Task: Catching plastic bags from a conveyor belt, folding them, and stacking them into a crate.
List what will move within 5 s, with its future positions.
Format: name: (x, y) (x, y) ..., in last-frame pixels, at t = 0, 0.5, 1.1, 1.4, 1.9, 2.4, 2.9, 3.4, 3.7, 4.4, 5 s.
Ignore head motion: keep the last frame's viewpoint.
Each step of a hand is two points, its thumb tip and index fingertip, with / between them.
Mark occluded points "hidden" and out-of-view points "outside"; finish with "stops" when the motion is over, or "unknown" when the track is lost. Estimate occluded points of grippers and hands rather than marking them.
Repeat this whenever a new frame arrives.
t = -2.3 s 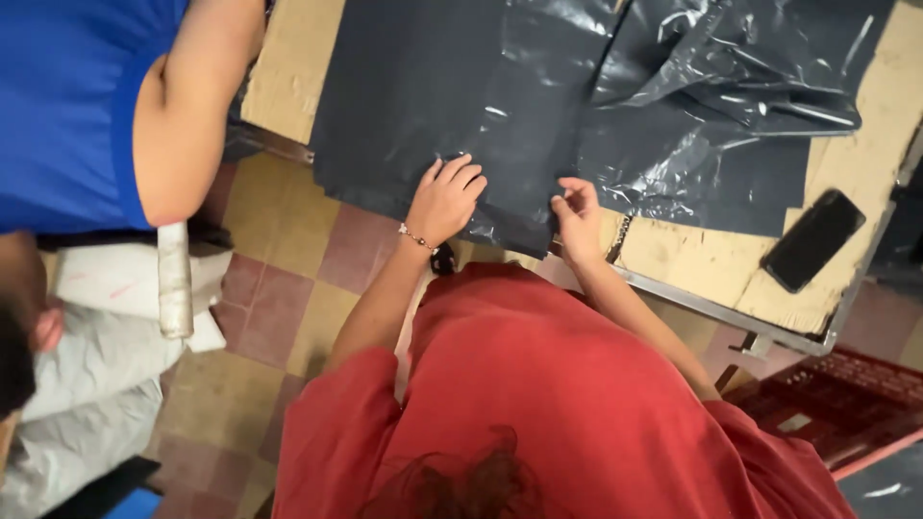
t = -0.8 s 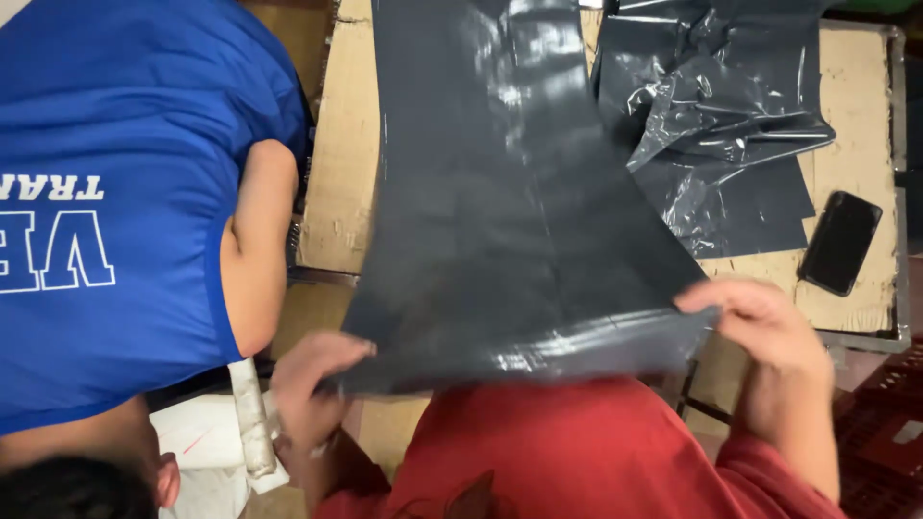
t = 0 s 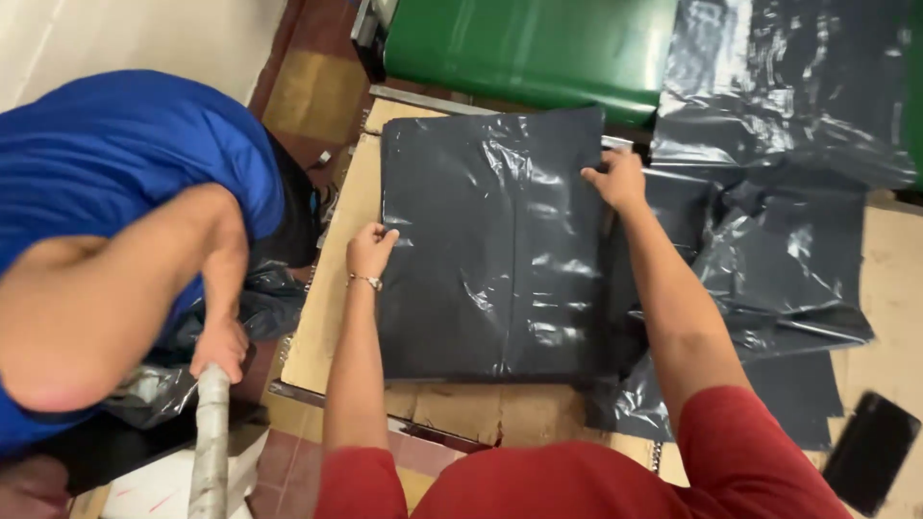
dark gray plastic bags: (493, 245) (496, 252) (498, 246) (506, 309) (498, 318) (503, 322) (529, 374) (472, 358) (463, 360) stops
dark gray plastic bags: (764, 209) (764, 209) (764, 209) (764, 209) (764, 209) (764, 209) (764, 209) (764, 209) (677, 229) (668, 231) (649, 291)
left hand: (397, 231)/(387, 230) (537, 295)/(532, 255) (481, 241)/(489, 237) (377, 228)/(429, 236) (412, 317)/(391, 290) (426, 390)/(421, 388) (453, 353)/(461, 356) (436, 323)/(421, 307) (694, 428)/(701, 376) (673, 387)/(694, 378) (708, 357)/(658, 334)
right hand: (579, 170)/(596, 160) (569, 156)/(585, 135) (567, 168)/(576, 149) (598, 293)/(606, 281) (624, 368)/(603, 350) (535, 406)/(527, 376) (549, 445)/(541, 445) (747, 428)/(751, 421) (845, 348)/(872, 332) (821, 383)/(819, 350) (832, 421)/(849, 422)

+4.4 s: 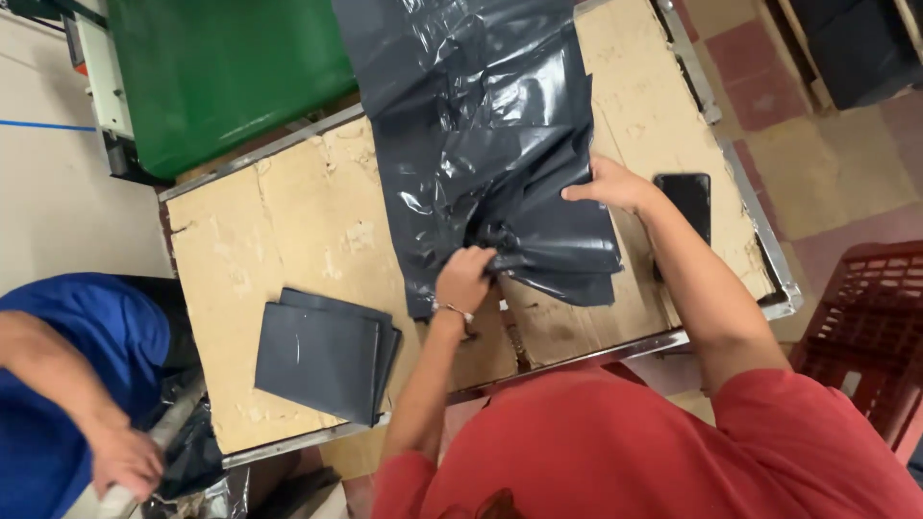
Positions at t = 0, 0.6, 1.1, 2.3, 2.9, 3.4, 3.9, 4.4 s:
dark gray plastic bags: (487, 130) (509, 189) (514, 212) (507, 197) (513, 162) (535, 160) (528, 127) (535, 207)
left hand: (488, 270)/(496, 254) (483, 233)/(454, 236) (404, 154)/(387, 168) (502, 304)/(479, 265) (450, 328)/(417, 305) (424, 316)/(416, 306) (410, 342)/(412, 308) (382, 444)/(411, 440)
right hand: (566, 196)/(558, 169) (595, 220)/(605, 213) (508, 253)/(518, 254) (600, 250)/(625, 237) (599, 246)/(636, 230) (589, 244)/(611, 233) (584, 197)/(607, 145) (726, 352)/(707, 304)

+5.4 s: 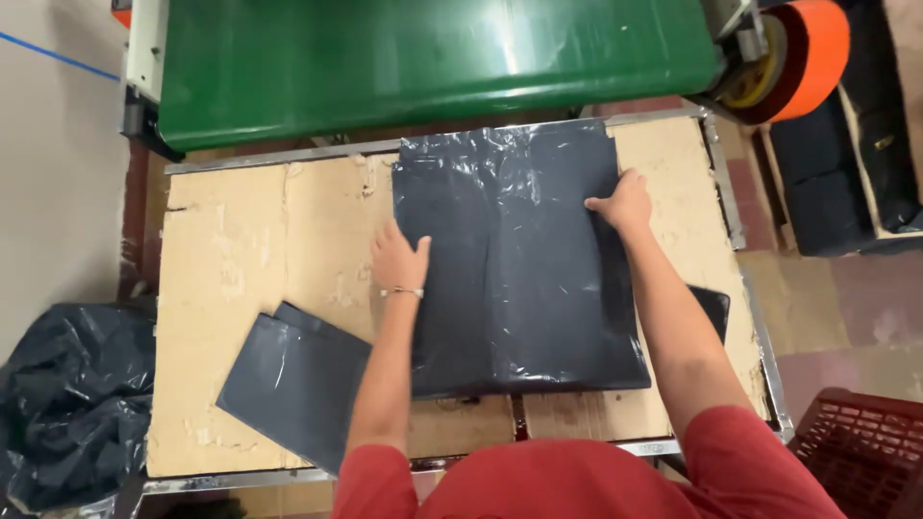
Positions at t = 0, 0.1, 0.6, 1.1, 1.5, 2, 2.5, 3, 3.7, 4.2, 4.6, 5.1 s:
dark gray plastic bags: (296, 385) (296, 385) (296, 385) (296, 385) (296, 385) (296, 385) (296, 385) (296, 385) (296, 385) (296, 385) (328, 382) (331, 381)
dark gray plastic bags: (519, 259) (518, 263) (518, 263) (522, 321) (516, 333) (512, 336) (517, 342) (543, 367) (593, 356) (633, 386) (552, 359) (531, 387)
left hand: (430, 242)/(401, 227) (471, 252)/(441, 223) (529, 281)/(524, 256) (410, 256)/(431, 253) (432, 365)/(407, 316) (415, 378)/(423, 376) (454, 403)/(450, 400) (535, 474)/(529, 461) (552, 326)/(527, 318) (574, 393)/(565, 373) (255, 375)/(241, 373) (260, 367)/(256, 365)
right hand: (587, 207)/(622, 185) (585, 209)/(622, 185) (576, 192)/(593, 179) (627, 306)/(631, 301) (638, 353)/(626, 326) (631, 375)/(628, 367) (618, 414)/(611, 398) (523, 472)/(529, 426) (621, 418)/(614, 413) (652, 370)/(662, 354) (605, 359)/(609, 345) (566, 397)/(576, 372)

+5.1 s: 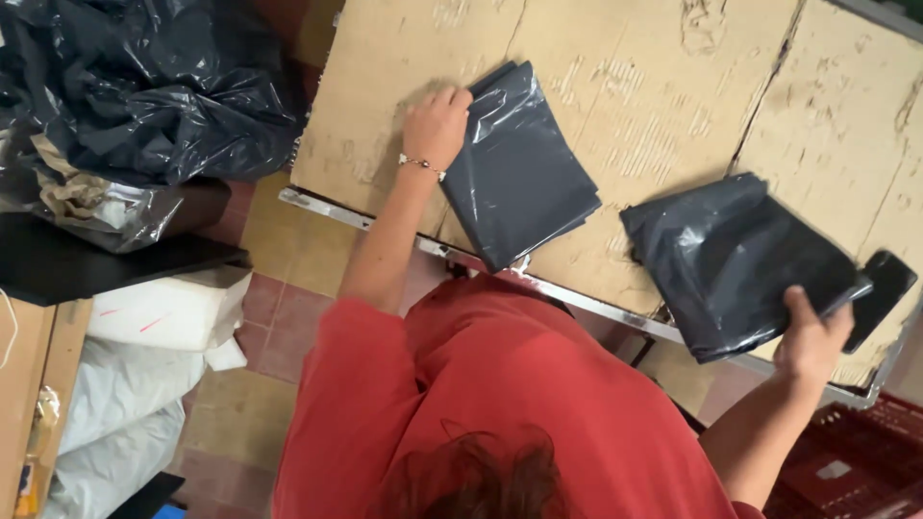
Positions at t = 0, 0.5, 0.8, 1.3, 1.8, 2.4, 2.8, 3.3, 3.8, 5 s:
dark gray plastic bags: (516, 166) (503, 158) (495, 154) hidden hidden hidden hidden hidden hidden hidden
dark gray plastic bags: (740, 265) (555, 150) (518, 165) (507, 155) (510, 153) (569, 229) (776, 396) outside outside outside
left hand: (459, 111)/(460, 106) (450, 114)/(453, 116) (445, 127)/(436, 111) (506, 143)/(484, 85) (509, 140)/(481, 78) (582, 224)/(595, 206) (848, 395)/(902, 314) outside outside outside
right hand: (791, 288)/(810, 271) (625, 191)/(641, 183) (567, 203)/(579, 187) (471, 246)/(479, 197) (458, 252)/(468, 191) (591, 255)/(625, 191) (781, 429)/(782, 415) outside outside outside

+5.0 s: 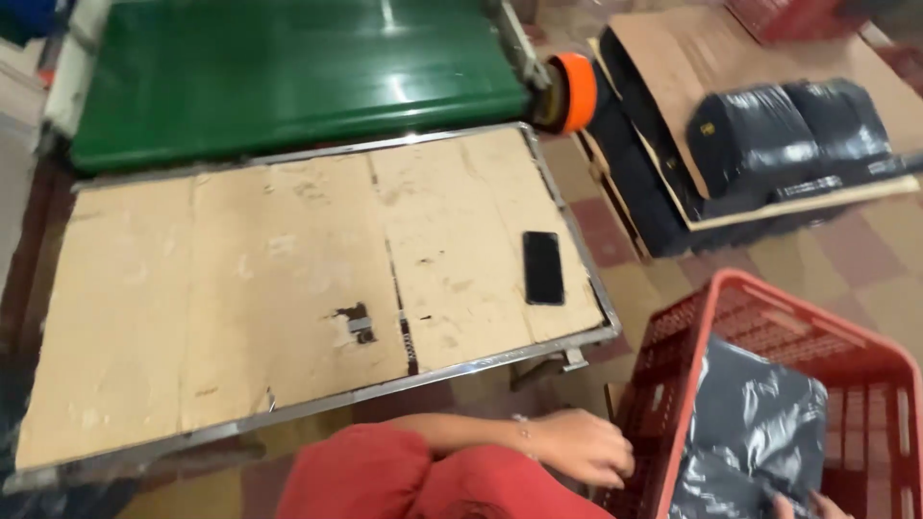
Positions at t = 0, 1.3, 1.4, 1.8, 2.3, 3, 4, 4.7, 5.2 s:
left hand: (615, 483)/(618, 474) (243, 298)/(240, 301) (246, 300)/(241, 304) (245, 301)/(241, 304) (235, 301)/(234, 308) (232, 298)/(231, 304) (232, 296)/(231, 300) (235, 293)/(234, 301) (247, 282)/(247, 287)
right hand: (762, 466)/(785, 451) (393, 288)/(403, 268) (393, 289)/(404, 268) (394, 290)/(405, 269) (389, 288)/(403, 269) (383, 285)/(396, 265) (389, 287)/(402, 265) (388, 282)/(400, 263) (383, 259)/(388, 255)

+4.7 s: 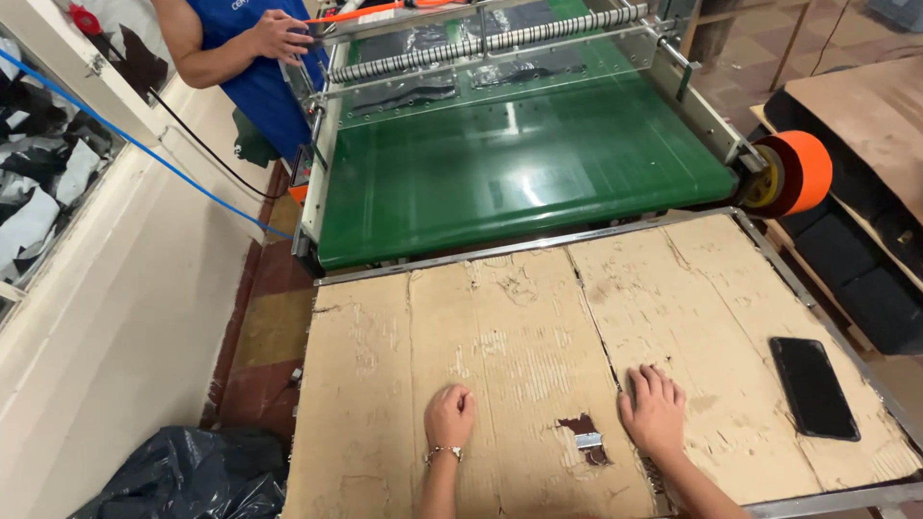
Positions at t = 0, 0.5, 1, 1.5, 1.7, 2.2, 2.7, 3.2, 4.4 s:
dark gray plastic bags: (404, 65) (404, 65) (404, 65) (404, 65) (404, 65) (384, 250) (364, 405) (392, 343) (415, 319)
left hand: (466, 395)/(466, 403) (472, 382)/(470, 387) (457, 295)/(455, 298) (412, 265)/(422, 269) (393, 276)/(413, 274) (379, 401)/(381, 396) outside (357, 487)/(342, 513) (454, 376)/(451, 363)
right hand: (621, 392)/(631, 370) (616, 367)/(616, 360) (588, 268)/(582, 270) (589, 237)/(570, 241) (591, 231)/(577, 244) (535, 421)/(544, 385) (540, 481)/(537, 466) (512, 385)/(522, 375) (471, 281)/(479, 274)

